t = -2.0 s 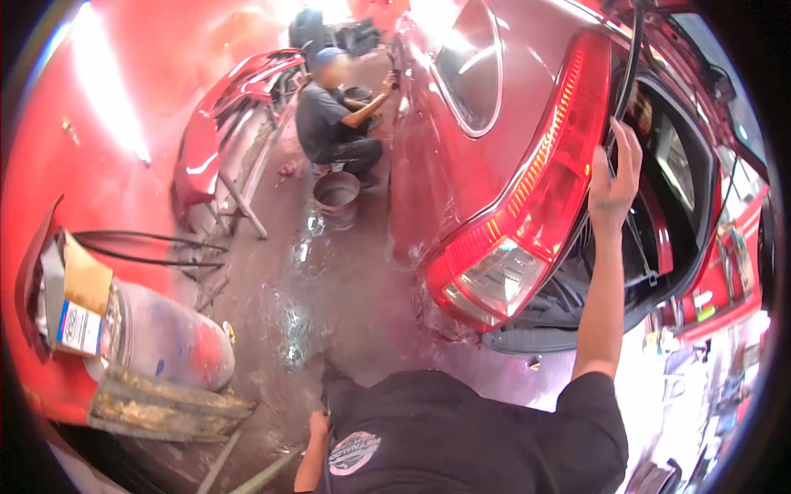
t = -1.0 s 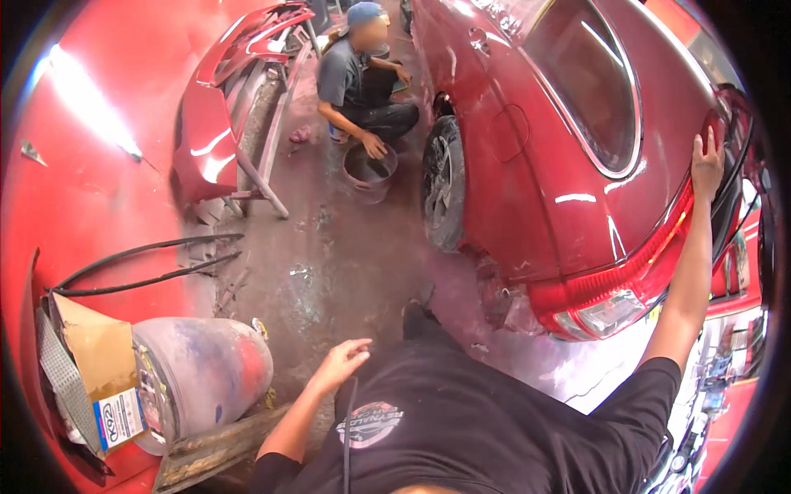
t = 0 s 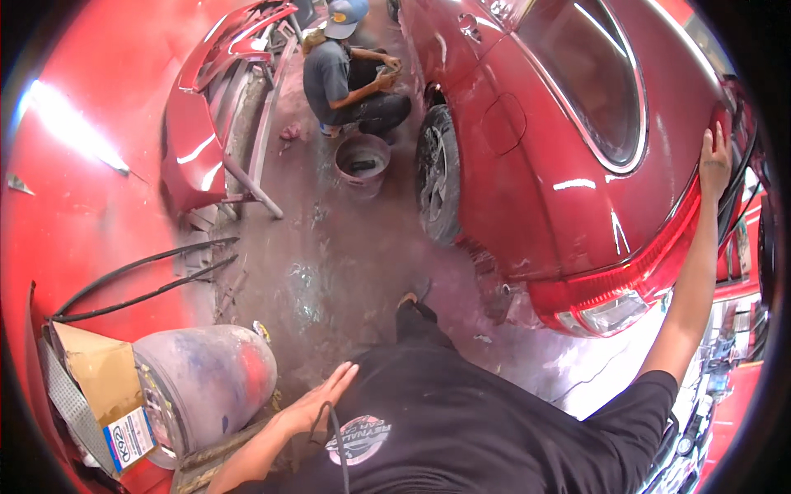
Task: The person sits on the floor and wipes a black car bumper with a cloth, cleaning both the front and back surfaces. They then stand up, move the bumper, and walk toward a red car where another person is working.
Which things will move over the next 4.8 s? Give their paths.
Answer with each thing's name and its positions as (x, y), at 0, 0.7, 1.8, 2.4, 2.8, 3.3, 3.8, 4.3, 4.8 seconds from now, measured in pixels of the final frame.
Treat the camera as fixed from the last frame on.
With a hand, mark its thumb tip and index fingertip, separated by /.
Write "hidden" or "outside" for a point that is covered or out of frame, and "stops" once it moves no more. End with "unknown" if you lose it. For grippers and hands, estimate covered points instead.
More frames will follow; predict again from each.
left hand: (337, 419)/(352, 370) (342, 412)/(362, 369) (343, 405)/(371, 370) (338, 411)/(373, 370) (341, 407)/(378, 367) (340, 406)/(379, 365) (343, 406)/(379, 361) (373, 341)/(385, 301) unknown

